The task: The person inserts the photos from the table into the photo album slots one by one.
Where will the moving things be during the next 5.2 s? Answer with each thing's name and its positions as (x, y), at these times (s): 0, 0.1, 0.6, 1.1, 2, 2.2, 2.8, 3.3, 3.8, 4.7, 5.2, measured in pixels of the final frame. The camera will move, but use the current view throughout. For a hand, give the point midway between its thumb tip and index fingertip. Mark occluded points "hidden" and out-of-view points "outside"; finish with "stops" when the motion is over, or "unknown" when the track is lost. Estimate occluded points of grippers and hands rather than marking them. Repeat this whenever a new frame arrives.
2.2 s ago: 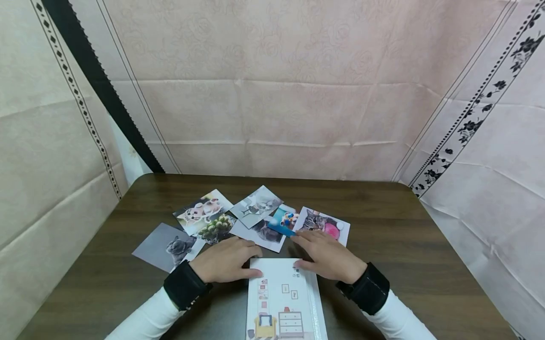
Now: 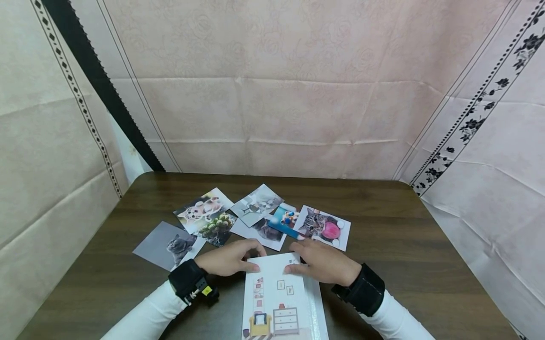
white photo album: (284, 298) (284, 299) (283, 297) (283, 296) (279, 295) (279, 294) (272, 294) (266, 294) (262, 293) (254, 296) (253, 297)
left hand: (261, 264) (261, 263) (262, 261) (266, 254) (250, 254) (246, 251) (242, 249) (237, 240) (231, 234) (220, 245) (220, 251)

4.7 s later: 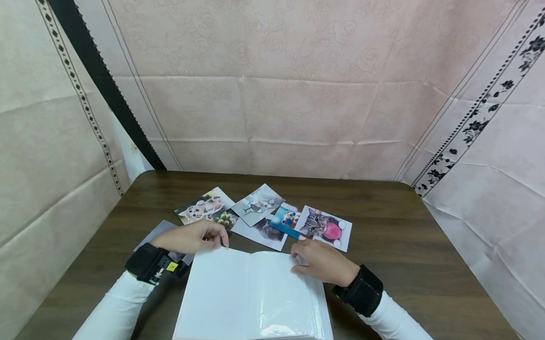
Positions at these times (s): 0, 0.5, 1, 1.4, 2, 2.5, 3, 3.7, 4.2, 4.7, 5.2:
left hand: (221, 244) (221, 250) (224, 255) (227, 259) (239, 261) (245, 264) stops
right hand: (290, 266) (289, 266) (289, 266) (289, 265) (298, 248) (311, 235) (323, 231) (328, 229) (335, 231) (337, 228) (330, 222)

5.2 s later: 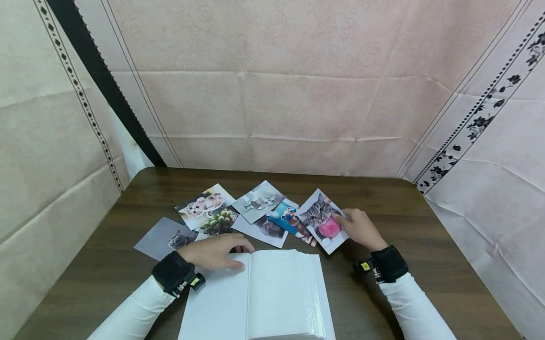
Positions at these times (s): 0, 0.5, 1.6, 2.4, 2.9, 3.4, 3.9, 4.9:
photo of tabby cat with pink heart: (324, 221) (309, 215) (288, 223) (278, 229) (275, 229) (266, 221) (262, 219) (261, 217)
left hand: (247, 260) (250, 255) (261, 235) (258, 236) (255, 236) (248, 229) (245, 227) (244, 226)
right hand: (331, 219) (320, 212) (301, 221) (291, 235) (288, 239) (284, 249) (283, 253) (281, 255)

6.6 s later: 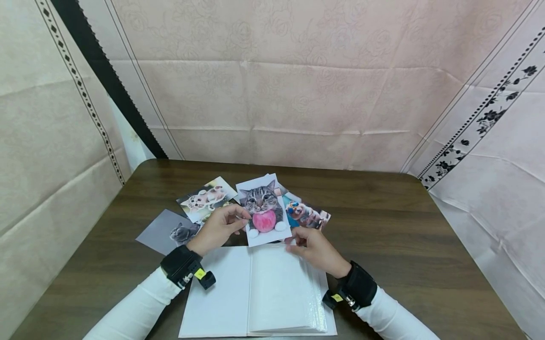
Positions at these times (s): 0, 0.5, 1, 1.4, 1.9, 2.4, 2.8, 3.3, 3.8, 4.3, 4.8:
right hand: (285, 248) (283, 242) (281, 239) (280, 238) (279, 237) (280, 236) (281, 237) (285, 238) (286, 235) (286, 235) (286, 229)

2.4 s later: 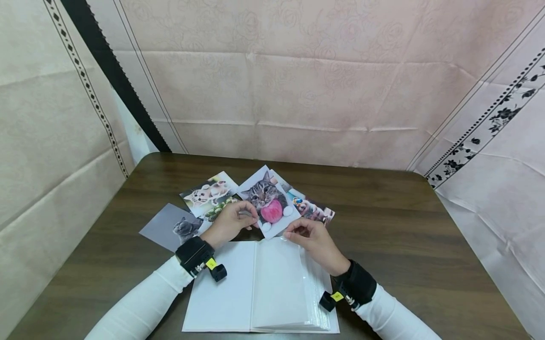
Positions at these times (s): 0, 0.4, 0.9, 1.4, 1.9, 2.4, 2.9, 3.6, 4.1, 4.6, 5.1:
photo of tabby cat with pink heart: (268, 203) (267, 207) (267, 213) (267, 212) (268, 214) (270, 214) (271, 216) stops
left hand: (254, 217) (252, 220) (252, 224) (252, 224) (252, 224) (253, 223) (253, 223) (254, 223) (257, 224) (258, 200) (259, 198)
right hand: (284, 233) (285, 235) (289, 236) (290, 233) (290, 232) (290, 227) (288, 226) (288, 225) (289, 225) (287, 227) (289, 246)

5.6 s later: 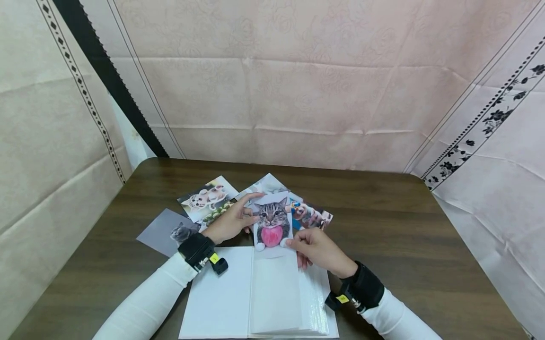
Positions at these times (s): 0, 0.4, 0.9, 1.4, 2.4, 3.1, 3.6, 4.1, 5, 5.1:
photo of tabby cat with pink heart: (272, 226) (273, 231) (272, 233) (273, 233) (273, 242) (273, 246) (272, 251) (273, 256) (273, 263) (273, 263)
left hand: (259, 206) (259, 210) (259, 212) (258, 213) (258, 217) (258, 219) (258, 222) (259, 225) (262, 230) (263, 230)

